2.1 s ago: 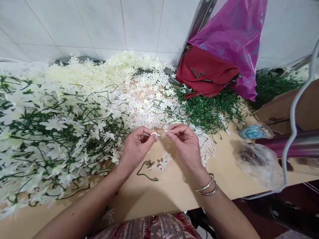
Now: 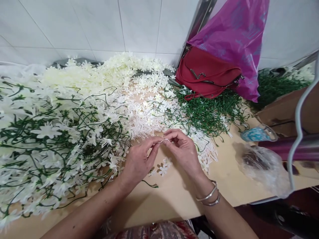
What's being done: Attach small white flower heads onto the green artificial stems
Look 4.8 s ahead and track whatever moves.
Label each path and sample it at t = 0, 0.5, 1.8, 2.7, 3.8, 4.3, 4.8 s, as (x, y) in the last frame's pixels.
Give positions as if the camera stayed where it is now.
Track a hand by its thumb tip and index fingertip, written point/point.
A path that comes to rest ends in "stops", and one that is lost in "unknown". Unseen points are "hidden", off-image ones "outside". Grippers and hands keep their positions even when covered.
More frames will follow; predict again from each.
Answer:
small white flower head: (163, 141) (185, 132) (167, 143) (161, 148) (160, 149) (157, 150) (159, 147)
left hand: (158, 145)/(164, 141) (155, 128)/(159, 124) (155, 147)/(159, 146) (154, 150)/(159, 150) (155, 151)/(158, 154) (154, 151)/(154, 159) (153, 150)/(156, 152)
right hand: (163, 140)/(164, 139) (183, 129)/(185, 131) (166, 144)/(165, 142) (160, 148)/(161, 149) (158, 149)/(161, 150) (155, 149)/(160, 151) (158, 148)/(161, 148)

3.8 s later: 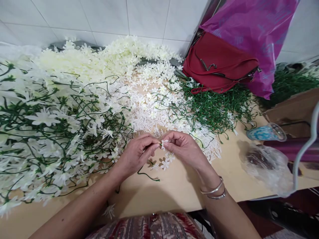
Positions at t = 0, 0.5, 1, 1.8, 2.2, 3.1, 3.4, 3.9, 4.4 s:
small white flower head: (163, 143) (160, 144) (162, 141) (161, 144) (160, 137) hidden hidden hidden hidden
small white flower head: hidden hidden hidden hidden hidden hidden (170, 156) (167, 154) (161, 141)
left hand: (158, 145)/(160, 148) (157, 144)/(156, 152) (156, 144)/(159, 146) (156, 145)/(158, 147) (153, 140)/(160, 139) (153, 143)/(151, 145) (150, 141)/(151, 144) (157, 145)/(159, 142) (157, 142)/(159, 141)
right hand: (161, 143)/(164, 145) (158, 143)/(163, 145) (162, 142)/(164, 142) (159, 143)/(162, 145) (168, 134)/(169, 131) (177, 129)/(173, 126) (175, 130)/(172, 131) (170, 155)/(171, 159) (165, 144)/(169, 143)

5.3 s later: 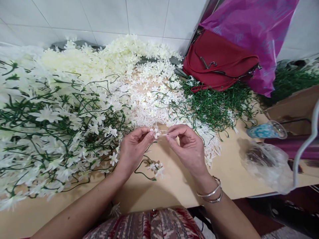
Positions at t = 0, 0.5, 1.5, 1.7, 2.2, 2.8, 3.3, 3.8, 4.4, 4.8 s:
green branched artificial stem: (140, 172) (140, 172) (140, 172) (140, 172) (140, 172) (140, 172) (140, 172) (140, 172) (140, 172) (146, 157)
small white flower head: (155, 133) (158, 137) (162, 138) (163, 139) (155, 133) (157, 132) (159, 134) (161, 132) (174, 127) (172, 131)
left hand: (158, 133)/(155, 134) (158, 136)/(154, 139) (163, 141)/(160, 138) (163, 142)/(162, 139) (158, 134)/(152, 138) (158, 132)/(158, 133) (158, 135)/(162, 133) (161, 134)/(163, 133) (153, 137)/(154, 136) (153, 138)/(153, 140)
right hand: (167, 136)/(171, 137) (168, 134)/(168, 128) (165, 134)/(164, 138) (165, 134)/(167, 139) (170, 132)/(167, 132) (165, 135)/(166, 136) (162, 137)/(161, 142) (165, 135)/(165, 140) (176, 127)/(178, 127) (172, 130)/(173, 130)

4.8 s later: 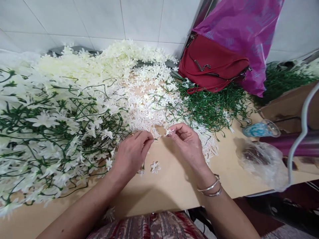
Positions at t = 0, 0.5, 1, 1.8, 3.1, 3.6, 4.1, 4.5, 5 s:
green branched artificial stem: (144, 159) (149, 155) (147, 158) (147, 158) (148, 157) (148, 157) (148, 158) hidden hidden
small white flower head: (169, 133) (164, 138) (160, 139) (160, 138) (158, 137) (159, 139) (162, 137) hidden hidden
left hand: (151, 140)/(151, 142) (155, 139)/(156, 139) (156, 140)/(155, 142) (155, 139)/(155, 141) (154, 137)/(154, 140) (154, 138)/(154, 141) (155, 137)/(156, 137) unknown
right hand: (169, 132)/(171, 132) (161, 138)/(163, 138) (158, 139)/(160, 141) (157, 137)/(159, 137) (158, 138)/(158, 133) (157, 140)/(159, 139) (160, 136)/(160, 132) (160, 136)/(159, 135) (165, 110)/(160, 110)

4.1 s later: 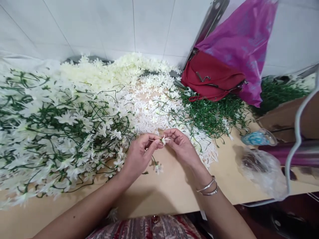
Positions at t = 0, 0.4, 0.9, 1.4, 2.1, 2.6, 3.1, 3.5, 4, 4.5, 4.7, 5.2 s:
thin green artificial stem: hidden hidden hidden (195, 127) (149, 142) (147, 137) (150, 131) (145, 128) (147, 134) (145, 135) (145, 136) (142, 127)
right hand: (163, 139)/(163, 135) (163, 139)/(162, 138) (168, 115)/(163, 115) (199, 114)/(195, 114) (165, 132)/(164, 133) (167, 129)/(170, 131) (169, 130)/(169, 126) (164, 135)/(167, 131) (168, 132)/(171, 132) (168, 130)/(167, 126) (160, 136)/(160, 136) (170, 127)/(173, 127)

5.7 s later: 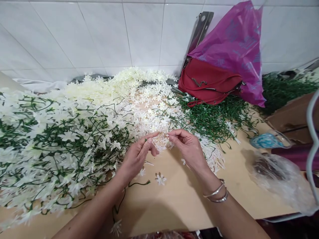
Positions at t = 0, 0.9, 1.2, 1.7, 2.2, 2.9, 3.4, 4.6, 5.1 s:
thin green artificial stem: (137, 183) (137, 183) (137, 183) (137, 183) (137, 183) (137, 183) (137, 183) (134, 190) (134, 188)
small white flower head: hidden hidden (158, 132) (161, 138) (161, 139) (164, 137) (168, 135) (168, 139) (163, 144)
left hand: (152, 138)/(157, 134) (165, 140)/(170, 141) (160, 133)/(159, 131) (163, 138)/(163, 134) (161, 139)/(167, 139) (159, 143)/(162, 141) (156, 140)/(156, 134) (151, 155)/(154, 157) (153, 146)/(153, 146)
right hand: (168, 136)/(168, 135) (175, 131)/(176, 131) (170, 137)/(172, 138) (166, 140)/(168, 142) (164, 142)/(167, 141) (162, 139)/(165, 131) (166, 136)/(168, 137) (166, 140)/(167, 141) (162, 144)/(163, 144)

